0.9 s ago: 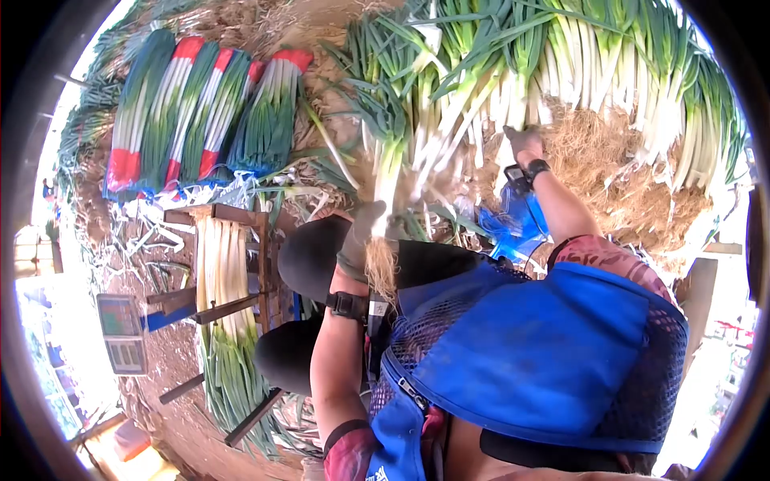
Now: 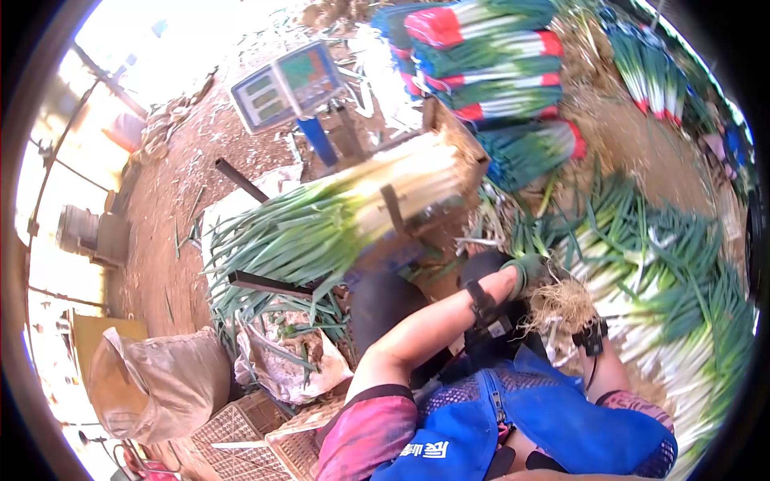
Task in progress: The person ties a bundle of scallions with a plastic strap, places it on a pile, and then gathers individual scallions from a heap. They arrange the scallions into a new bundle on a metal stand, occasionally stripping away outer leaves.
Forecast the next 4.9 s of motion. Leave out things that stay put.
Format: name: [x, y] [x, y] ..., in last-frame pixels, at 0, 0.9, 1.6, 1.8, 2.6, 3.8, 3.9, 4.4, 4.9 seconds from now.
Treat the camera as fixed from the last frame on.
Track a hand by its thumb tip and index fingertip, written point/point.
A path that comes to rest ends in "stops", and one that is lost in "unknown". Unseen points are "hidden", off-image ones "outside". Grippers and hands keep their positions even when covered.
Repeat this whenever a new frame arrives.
bunch of scallions with roots: [580, 271] [356, 80] [346, 194] stops
single scallion: hidden hidden hidden hidden [585, 148] [575, 240] [576, 241] [576, 233] [577, 234]
bunch of scallions with roots: hidden hidden hidden hidden hidden [588, 255] [588, 255] [586, 252] [605, 248]
left hand: [555, 275]/[561, 280] [489, 239]/[489, 230] [482, 224]/[483, 227] [473, 219]/[475, 217] [511, 271]/[525, 243] [565, 270]/[564, 262] [566, 270]/[565, 258] [570, 266]/[567, 252] [577, 257]/[572, 247]
right hand: [586, 272]/[581, 273] [391, 101]/[380, 82] [416, 156]/[407, 139] [468, 170]/[470, 154] [568, 175]/[567, 161] [578, 271]/[583, 280] [577, 267]/[586, 281] [572, 264]/[572, 273] [610, 255]/[598, 248]

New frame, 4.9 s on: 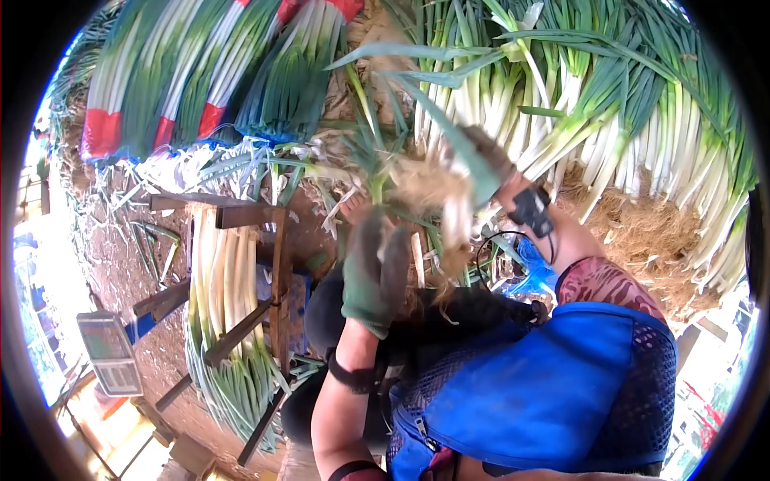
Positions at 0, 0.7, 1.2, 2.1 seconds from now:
single scallion: [375, 192] [388, 236] [393, 252] [394, 311]
bunch of scallions with roots: [451, 126] [457, 185] [453, 197] [418, 234]
left hand: [399, 235]/[387, 211] [433, 271]/[440, 274] [430, 264]/[453, 251] [431, 359]/[408, 310]
right hand: [466, 137]/[444, 132] [451, 197]/[443, 188] [444, 210]/[432, 227] [413, 215]/[398, 222]

